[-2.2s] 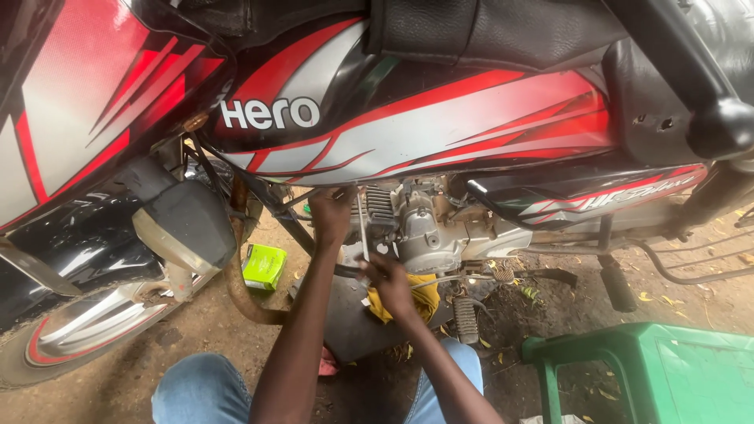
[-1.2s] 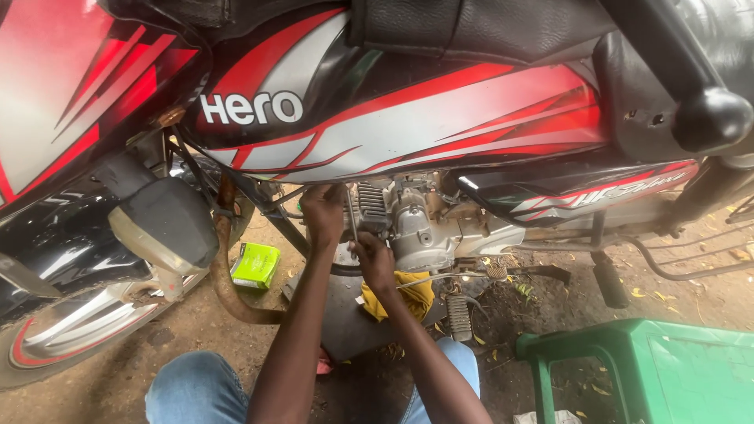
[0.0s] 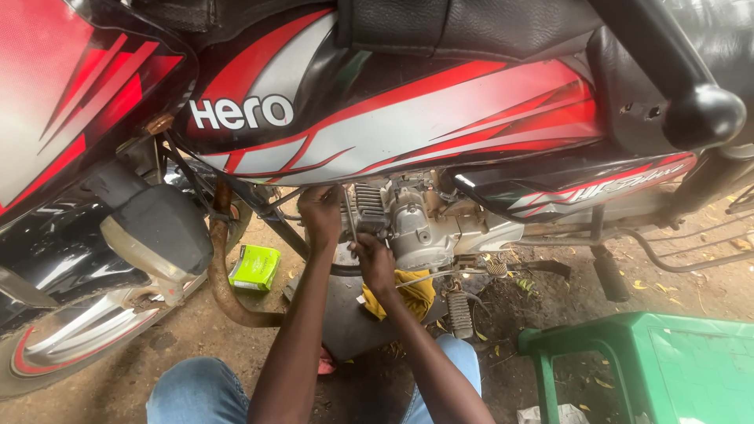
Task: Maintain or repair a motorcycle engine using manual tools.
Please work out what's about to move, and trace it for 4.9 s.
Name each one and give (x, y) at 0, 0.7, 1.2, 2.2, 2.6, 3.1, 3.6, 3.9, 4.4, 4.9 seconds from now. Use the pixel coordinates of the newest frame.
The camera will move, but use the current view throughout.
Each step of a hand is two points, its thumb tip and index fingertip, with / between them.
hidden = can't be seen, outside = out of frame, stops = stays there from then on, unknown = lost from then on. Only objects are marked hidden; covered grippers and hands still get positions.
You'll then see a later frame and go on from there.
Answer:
silver ring spanner: (350, 217) (340, 227) (358, 233) (351, 222) (350, 231) (344, 223) (354, 219) (343, 216) (342, 218) (351, 232)
left hand: (341, 188)/(341, 184) (332, 182)/(333, 178) (348, 183)/(346, 174) (344, 179)/(343, 173) (341, 170)/(345, 169) (341, 181)/(341, 175) (340, 173)/(341, 170) (339, 178)/(344, 177) (340, 181)/(338, 171) (338, 176)/(338, 172)
right hand: (353, 243)/(354, 237) (349, 264)/(342, 257) (362, 267)/(356, 264) (353, 248)/(354, 241) (349, 260)/(341, 259) (346, 261)/(342, 251) (360, 259)/(357, 250) (338, 237)/(328, 227) (342, 252)/(338, 245) (348, 259)/(345, 256)

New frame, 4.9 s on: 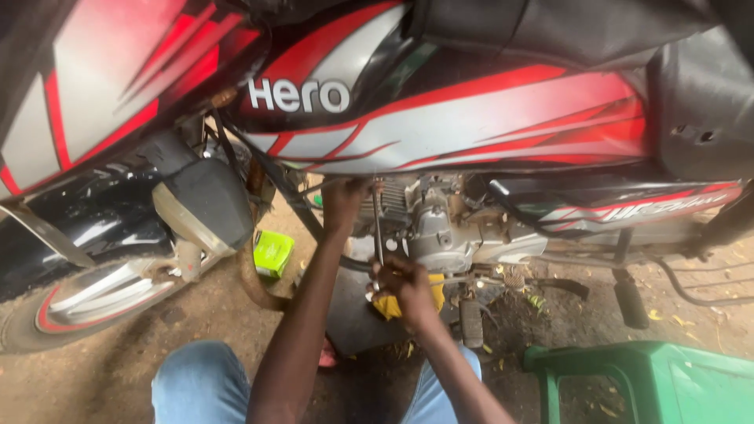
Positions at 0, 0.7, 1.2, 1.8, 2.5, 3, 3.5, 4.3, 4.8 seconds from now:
silver ring spanner: (378, 233) (373, 215) (355, 229) (367, 216) (349, 225) (373, 217) (364, 218) (369, 238) (373, 228)
right hand: (374, 262)/(370, 257) (370, 243)/(370, 235) (357, 251)/(348, 247) (366, 243)/(372, 242) (343, 262)/(339, 255) (372, 244)/(371, 238) (358, 238)/(351, 234) (368, 263)/(368, 261) (366, 248)/(365, 242)

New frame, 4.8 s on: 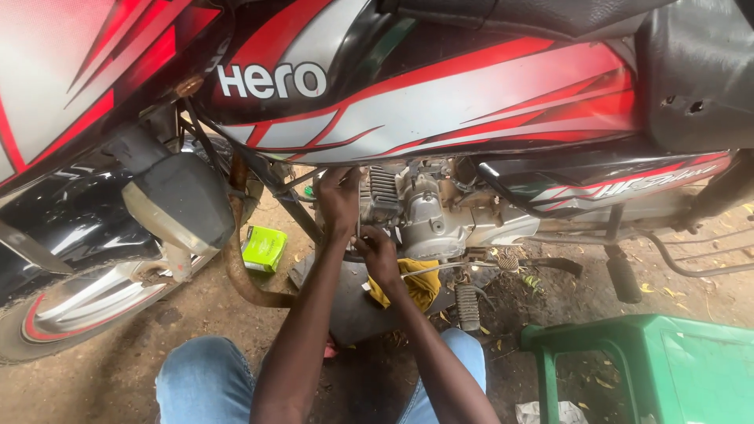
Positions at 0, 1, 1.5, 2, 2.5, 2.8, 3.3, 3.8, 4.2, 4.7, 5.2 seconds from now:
silver ring spanner: (358, 218) (357, 311) (360, 310) (360, 313) (362, 303) (363, 299) (362, 280) stops
yellow cloth: (412, 283) (412, 283) (412, 283) (412, 283) (412, 283) (412, 283) (412, 283) (395, 274) (394, 274) (383, 276) (378, 287)
small metal engine cap: hidden hidden hidden hidden (367, 280) (287, 328) hidden hidden hidden hidden hidden
left hand: (358, 170)/(358, 161) (354, 175)/(357, 174) (357, 166)/(356, 168) (356, 171)/(356, 164) (367, 279)/(368, 270) (296, 320)/(272, 318) (252, 296)/(267, 281) (250, 296)/(259, 278) (275, 310)/(281, 301) (362, 300)/(371, 298) (353, 298)/(352, 304)
right hand: (353, 238)/(352, 233) (357, 351)/(361, 347) (360, 353)/(364, 350) (362, 355)/(365, 352) (383, 330)/(387, 326) (370, 321)/(376, 322) (379, 314)/(378, 303) (378, 297)/(375, 286) (393, 282)/(396, 278) (367, 301)/(359, 308) (391, 288)/(392, 290)

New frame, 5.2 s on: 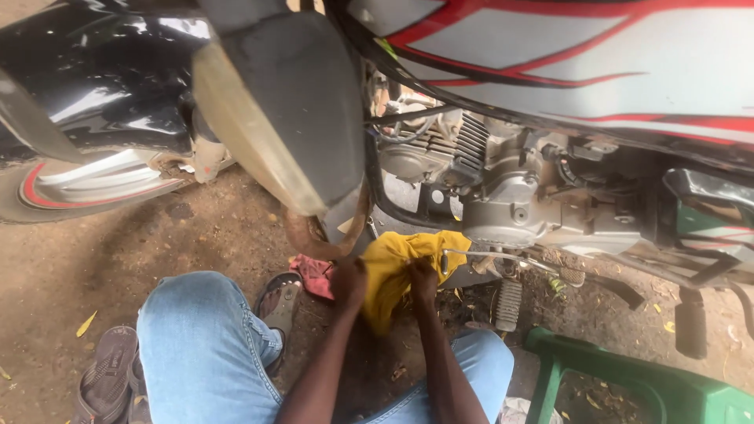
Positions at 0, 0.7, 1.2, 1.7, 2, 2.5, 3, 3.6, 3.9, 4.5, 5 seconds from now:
yellow cloth: (403, 266) (388, 268) (404, 258) (401, 239) (414, 248) stops
T-handle socket wrench: hidden hidden hidden hidden hidden outside outside (487, 414) outside (479, 252) (454, 164)
left hand: (366, 260)/(363, 265) (356, 256)/(363, 253) (383, 257)/(382, 257) (352, 246)/(345, 247) (319, 241)/(317, 248) (287, 242)/(303, 231) (267, 228)/(290, 228) (309, 229)/(346, 244) (312, 235)/(346, 251) (312, 248)/(347, 244) (401, 257)/(395, 244)
right hand: (408, 261)/(408, 262) (370, 282)/(366, 274) (386, 266)/(386, 265) (416, 246)/(425, 234) (394, 262)/(394, 257) (458, 354)/(448, 332) outside outside outside (455, 286)/(445, 285) (438, 200)/(420, 204)

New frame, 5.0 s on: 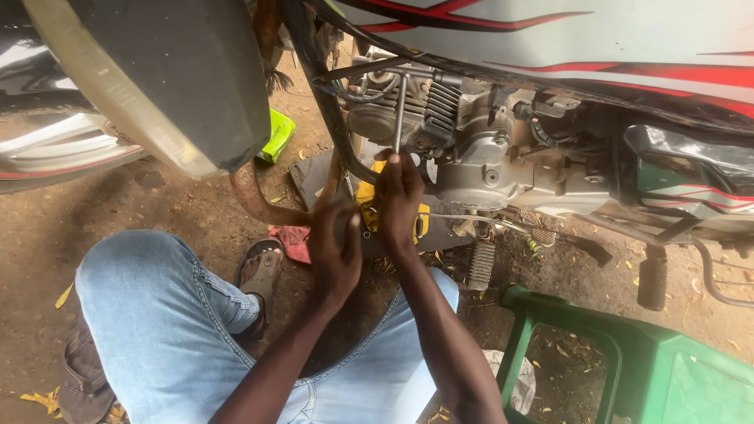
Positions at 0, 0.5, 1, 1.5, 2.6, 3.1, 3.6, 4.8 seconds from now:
silver ring spanner: (351, 194) (351, 194) (351, 194) (351, 194) (351, 194) (348, 194) (357, 208) hidden
T-handle socket wrench: (401, 118) (386, 134) (409, 188) (404, 222) (346, 247) hidden hidden hidden
left hand: (355, 217)/(349, 205) (398, 144)/(375, 108) (346, 164)/(350, 156) (358, 203)/(331, 183) unknown
right hand: (394, 158)/(377, 163) (393, 192)/(386, 193) (459, 208)/(458, 202) (392, 216)/(381, 214) (346, 241)/(340, 243) (348, 213)/(342, 210) (360, 194)/(361, 189) (377, 357)/(392, 330)

